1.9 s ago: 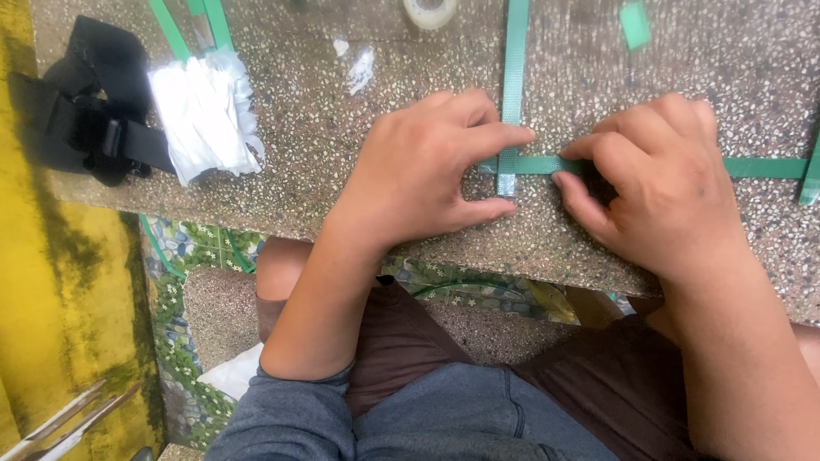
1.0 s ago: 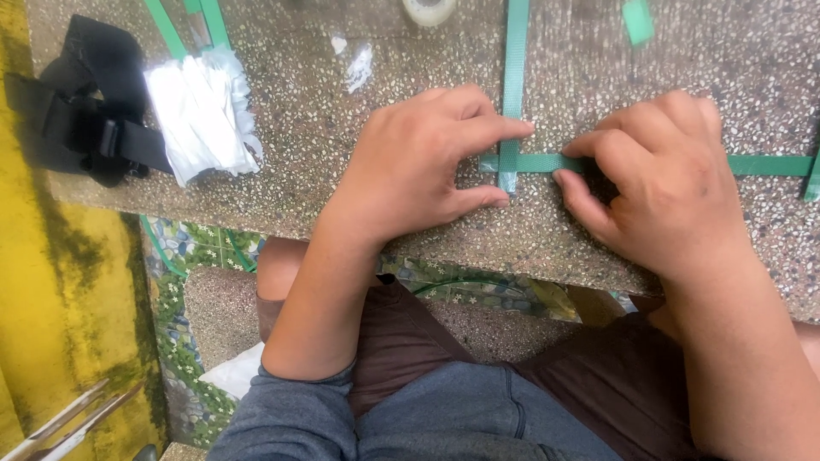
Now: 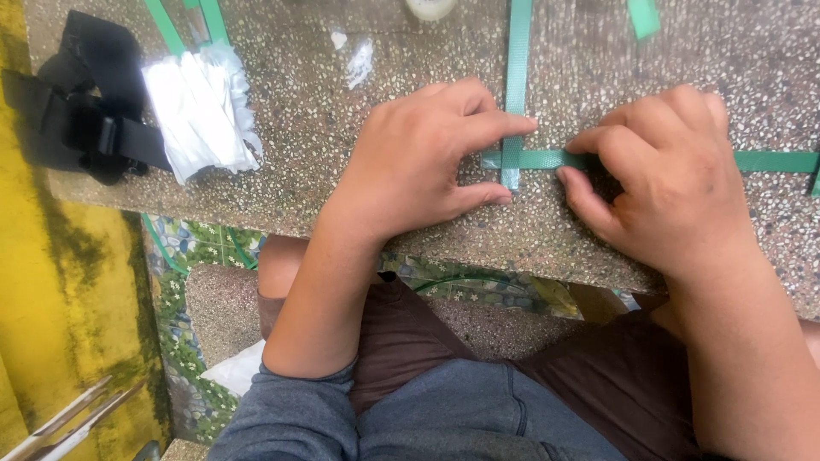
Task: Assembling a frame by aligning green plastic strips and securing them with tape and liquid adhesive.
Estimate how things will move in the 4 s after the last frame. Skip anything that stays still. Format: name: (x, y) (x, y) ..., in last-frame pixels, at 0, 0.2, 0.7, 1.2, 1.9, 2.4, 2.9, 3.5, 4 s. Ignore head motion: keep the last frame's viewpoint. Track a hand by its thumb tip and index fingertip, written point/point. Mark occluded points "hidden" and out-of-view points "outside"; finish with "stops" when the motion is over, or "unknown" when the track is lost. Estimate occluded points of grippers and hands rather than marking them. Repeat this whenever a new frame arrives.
small white glue tube: hidden hidden hidden hidden hidden hidden outside (659, 99) (652, 99)
white pointed glue cap: hidden hidden hidden hidden hidden hidden outside (730, 90) (720, 91)
left hand: (511, 204)/(531, 131) (510, 206)/(530, 132) (504, 152)/(520, 111) (494, 157)/(518, 114) (488, 100)/(504, 76) (494, 84)/(506, 63) (526, 154)/(538, 92) (515, 216)/(546, 107) (521, 199)/(542, 110)

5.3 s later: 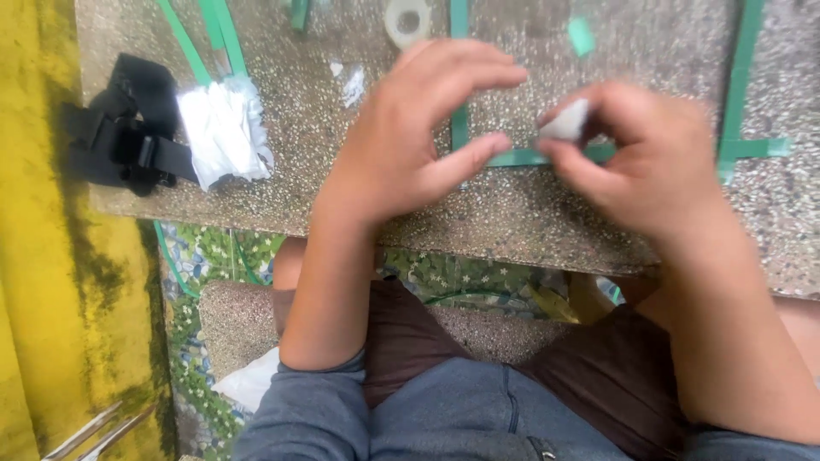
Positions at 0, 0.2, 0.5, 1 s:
white pointed glue cap: (571, 115) (544, 112) (528, 132) (461, 46)
left hand: (509, 141)/(522, 81) (534, 128)/(571, 74) (525, 128)/(547, 116) (460, 51)/(465, 32)
right hand: (547, 137)/(554, 127) (528, 141)/(545, 143) (516, 148)/(528, 127) (531, 148)/(553, 126)

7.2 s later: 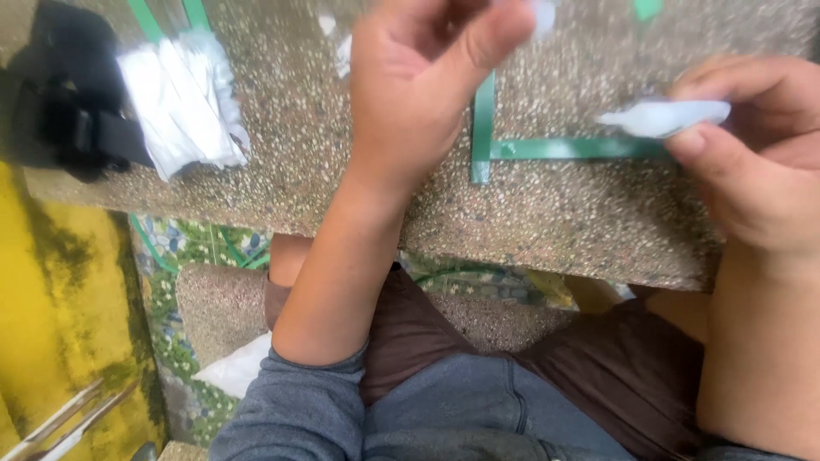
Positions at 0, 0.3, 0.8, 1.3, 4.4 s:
small white glue tube: (666, 118) (660, 100) (663, 109) (656, 116) hidden
white pointed glue cap: (539, 15) (576, 77) (595, 101) (602, 113) hidden
long green plastic strip: (484, 96) (484, 96) (484, 96) (484, 96) (501, 47)
left hand: (529, 24)/(537, 1) (568, 82)/(576, 54) (606, 129)/(614, 88) (629, 141)/(628, 104) (509, 84)/(480, 8)
right hand: (673, 136)/(683, 99) (666, 129)/(674, 86) (646, 137)/(655, 97) (634, 141)/(643, 103) unknown

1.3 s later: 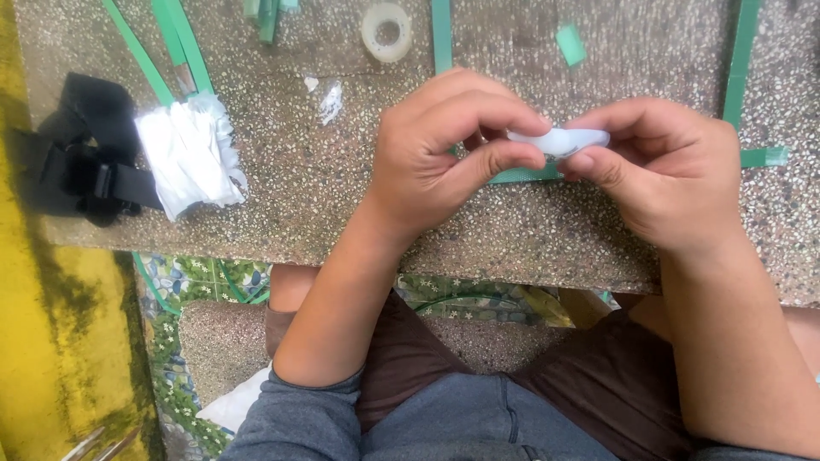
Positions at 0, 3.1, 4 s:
long green plastic strip: (442, 56) (450, 90) (465, 94)
left hand: (544, 160)/(541, 131) (465, 119)/(435, 61) (488, 120)/(461, 61)

